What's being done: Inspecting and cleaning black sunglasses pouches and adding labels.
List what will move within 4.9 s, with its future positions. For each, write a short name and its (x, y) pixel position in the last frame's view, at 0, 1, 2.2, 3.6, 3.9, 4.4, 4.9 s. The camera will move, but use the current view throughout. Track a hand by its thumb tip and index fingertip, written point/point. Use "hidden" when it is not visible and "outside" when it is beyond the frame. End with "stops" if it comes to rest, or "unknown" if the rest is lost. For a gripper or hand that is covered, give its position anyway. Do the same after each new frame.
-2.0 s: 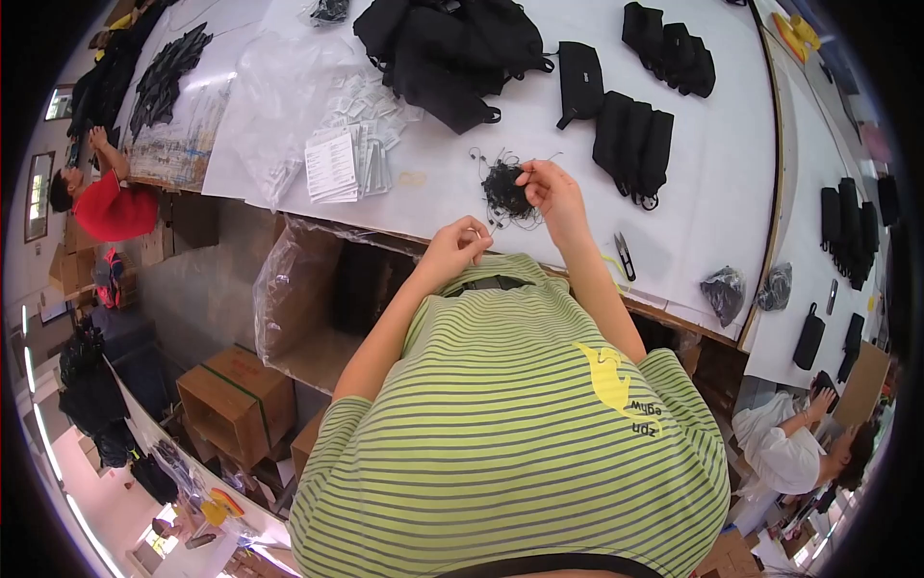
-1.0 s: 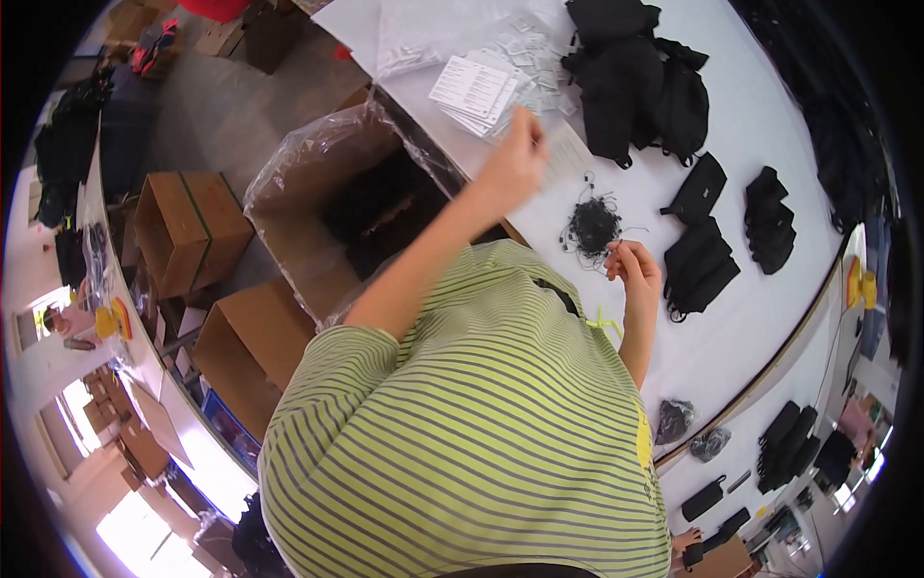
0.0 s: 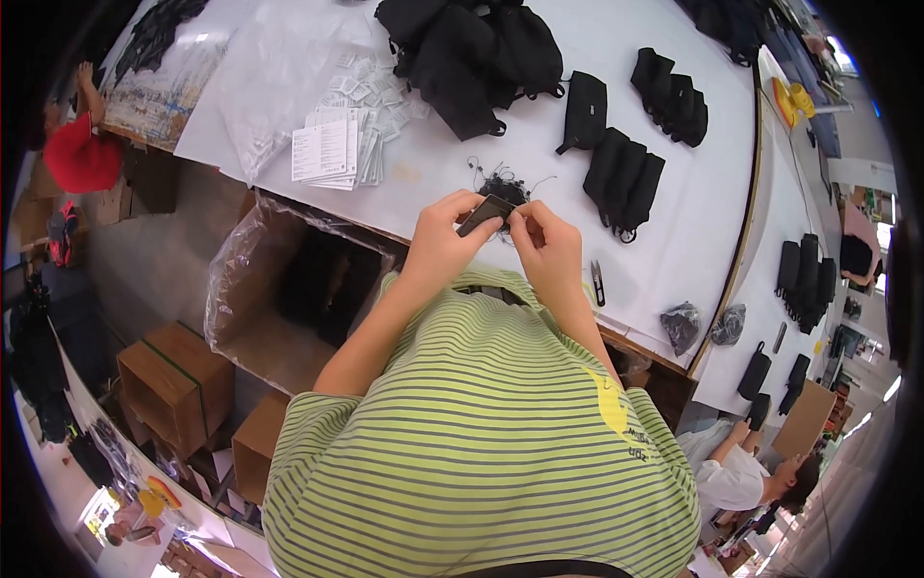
black zippered sunglasses pouch: (585, 111) (585, 111) (551, 202) (529, 207) (526, 207) (526, 203) (501, 220)
black and white hang tag: (485, 215) (564, 235) hidden (547, 254) (551, 252) (557, 252) hidden
thin black tag string: (531, 191) (572, 188) hidden (549, 226) (551, 225) (550, 223) hidden
left hand: (498, 224)/(490, 213) (562, 212)/(555, 218) (544, 218)/(544, 218) (538, 222)/(534, 220) (540, 225)/(535, 224) (545, 227)/(540, 224) (557, 308)/(555, 302)
right hand: (513, 217)/(519, 222) (571, 223)/(571, 222) (550, 232)/(552, 232) (570, 220)/(566, 228) (569, 216)/(563, 238) (564, 215)/(560, 236) (509, 258)/(522, 233)

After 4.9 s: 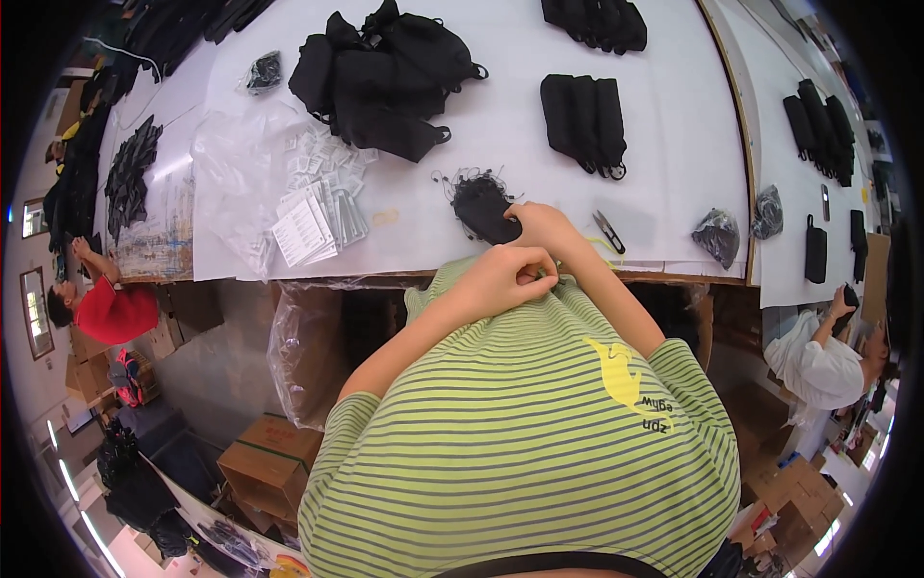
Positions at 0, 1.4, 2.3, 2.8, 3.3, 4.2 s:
black zippered sunglasses pouch: (488, 215) (487, 240) (500, 257) (526, 267) (516, 225) (493, 214)
black and white hang tag: hidden (546, 255) (641, 152) (588, 141) (549, 154) hidden
left hand: (552, 283)/(548, 278) (458, 250)/(452, 241) (466, 262)/(473, 254) (497, 279)/(491, 259) (494, 242)/(493, 224) (386, 168)/(381, 159)
right hand: (507, 249)/(511, 219) (525, 258)/(522, 231) (638, 155)/(627, 149) (601, 133)/(583, 139) (554, 147)/(566, 175) (532, 237)/(542, 228)

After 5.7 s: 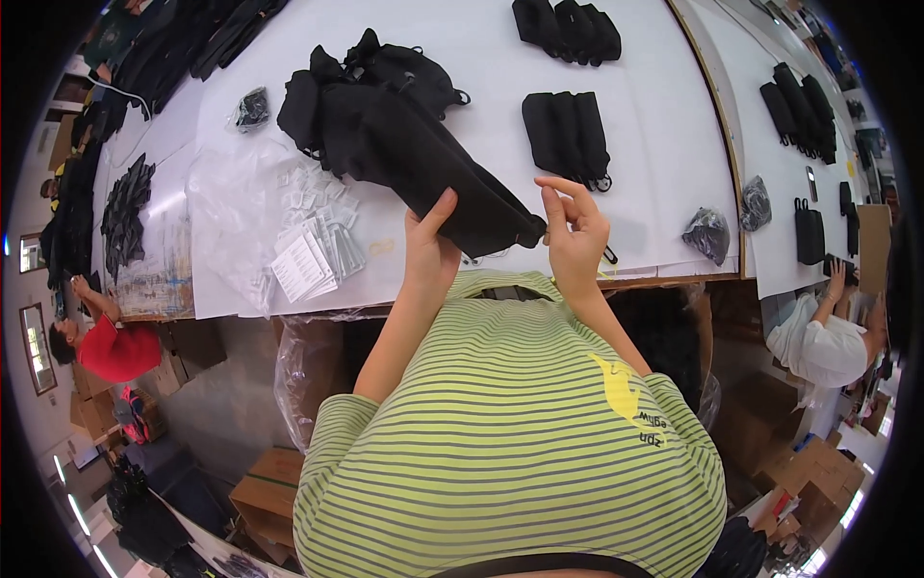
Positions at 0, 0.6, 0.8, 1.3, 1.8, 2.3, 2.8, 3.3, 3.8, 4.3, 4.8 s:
black zippered sunglasses pouch: (459, 188) (509, 217) (495, 207) (458, 178) (459, 177) (461, 195) (462, 194) (500, 241) (512, 268) (532, 258) (650, 108)
left hand: (449, 192)/(446, 174) (507, 240)/(508, 216) (496, 222)/(497, 208) (441, 180)/(461, 175) (454, 186)/(467, 180) (463, 212)/(452, 187) (449, 199)/(446, 178) (453, 201)/(460, 174) (460, 246)/(477, 245) (479, 259)/(489, 255) (325, 225)/(312, 218)
right hand: (545, 192)/(540, 184) (555, 138)/(555, 115) (534, 159)/(542, 155) (498, 248)/(505, 243) (499, 246)/(510, 242) (536, 136)/(546, 97) (479, 223)/(481, 176) (545, 211)/(516, 233) (554, 238)/(545, 231) (572, 237)/(565, 230) (651, 149)/(661, 134)

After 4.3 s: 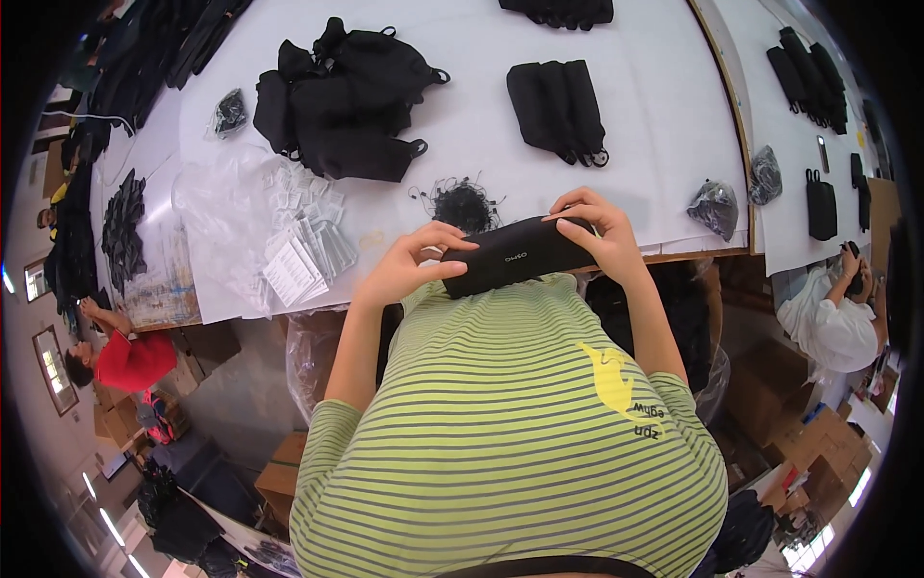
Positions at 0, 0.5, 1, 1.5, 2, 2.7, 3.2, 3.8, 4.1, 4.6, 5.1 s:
black zippered sunglasses pouch: (517, 254) (645, 78) (606, 109) stops
black and white hang tag: (290, 275) (290, 275) (284, 275) (291, 273) (383, 273) (443, 262) (435, 263) (441, 268) (439, 265) (442, 261) (435, 258)
thin black tag string: hidden hidden hidden hidden (497, 189) (473, 223) (464, 228) (466, 220) (466, 221) stops
left hand: (460, 259)/(472, 252) (309, 229)/(296, 223) (284, 256)/(253, 274) (274, 266)/(254, 274) (368, 242)/(365, 242) (470, 244)/(468, 223) (464, 242)/(454, 221) (459, 245)/(447, 236) (459, 242)/(447, 234) (464, 241)/(450, 232) (454, 244)/(451, 233)
right hand: (559, 229)/(552, 222) (648, 122)/(659, 105) (617, 133)/(633, 120) (505, 203)/(508, 194) (513, 176)/(517, 174) (474, 230)/(474, 212) stops

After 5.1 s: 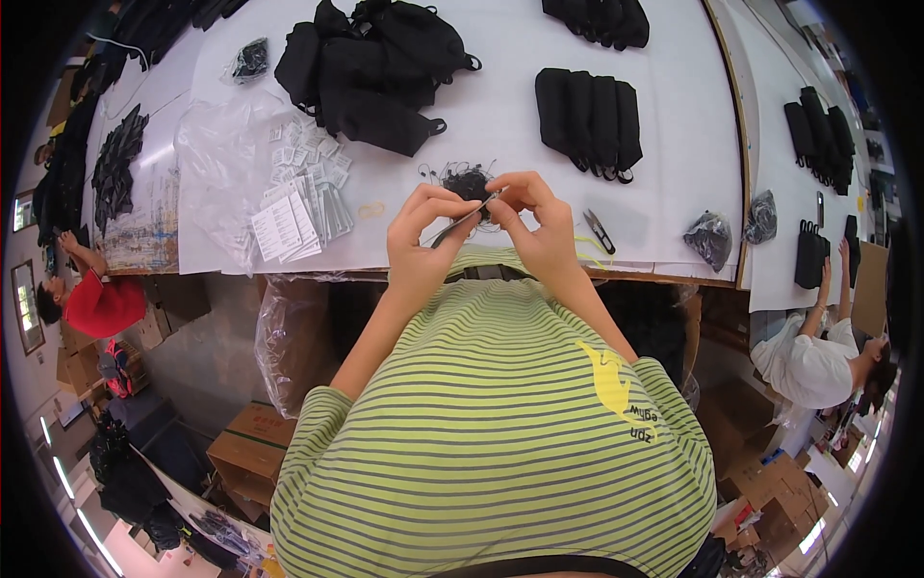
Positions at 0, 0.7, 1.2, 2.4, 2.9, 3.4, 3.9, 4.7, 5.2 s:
black zippered sunglasses pouch: (385, 126) (385, 126) (377, 129) (411, 217) (405, 223) (437, 221) (451, 220) (427, 308) (418, 307)
black and white hang tag: (459, 223) (483, 204) (510, 177) hidden hidden (456, 208) (467, 216) (500, 296) (494, 292)
thin black tag string: (488, 204) (490, 169) hidden hidden (432, 235) (457, 233) (463, 244) (504, 243) (502, 241)
left hand: (472, 218)/(471, 206) (483, 157)/(480, 162) (433, 164)/(433, 152) (413, 258)/(410, 249) (398, 245)/(397, 242) (447, 240)/(445, 240) (459, 251)/(451, 236) (417, 289)/(426, 275) (394, 312)/(393, 299)
right hand: (494, 205)/(498, 191) (504, 189)/(501, 198) (523, 180)/(519, 187) (429, 258)/(426, 250) (458, 226)/(464, 219) (466, 220)/(471, 227) (466, 237)/(471, 240) (539, 199)/(528, 220) (539, 192)/(525, 217)

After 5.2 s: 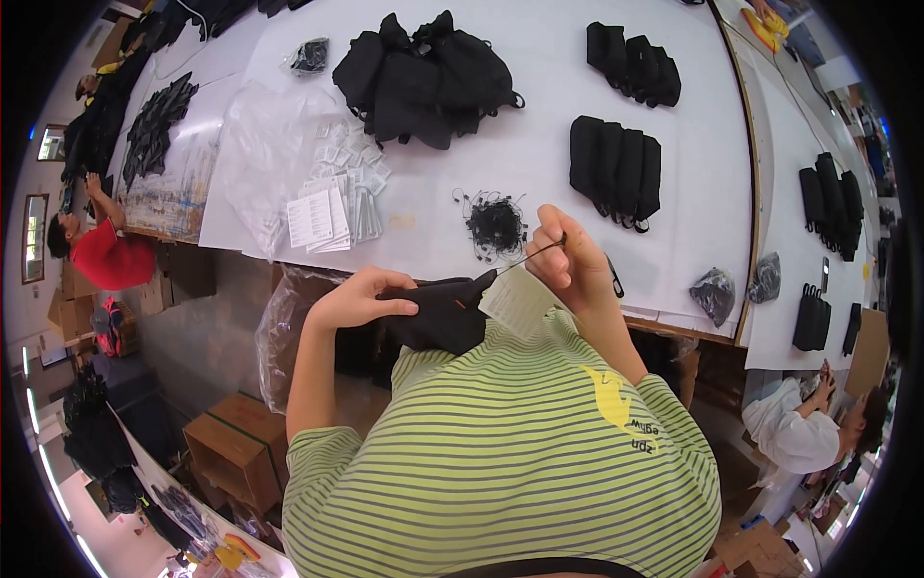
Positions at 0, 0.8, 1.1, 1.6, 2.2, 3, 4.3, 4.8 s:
black zippered sunglasses pouch: (437, 314) (449, 289) (456, 286) (426, 251) (502, 268) (501, 278) (564, 274) (541, 265)
black and white hang tag: (518, 301) (534, 290) (531, 274) (579, 262) (585, 182) (563, 186) hidden hidden
thin black tag string: (531, 256) (553, 244) (554, 228) (537, 245) (576, 226) hidden hidden hidden
left hand: (414, 314)/(414, 303) (428, 299)/(417, 288) (437, 305)/(425, 293) (412, 281)/(397, 266) (479, 299)/(465, 281) (480, 304)/(471, 288) (445, 198)/(446, 174) (394, 170)/(388, 165)
right hand: (570, 217)/(554, 238) (596, 211)/(578, 231) (574, 224)/(549, 234) (564, 282)/(563, 240) (592, 186)/(572, 190) (580, 181)/(563, 197) (584, 293)/(597, 286) (567, 285)/(579, 277)

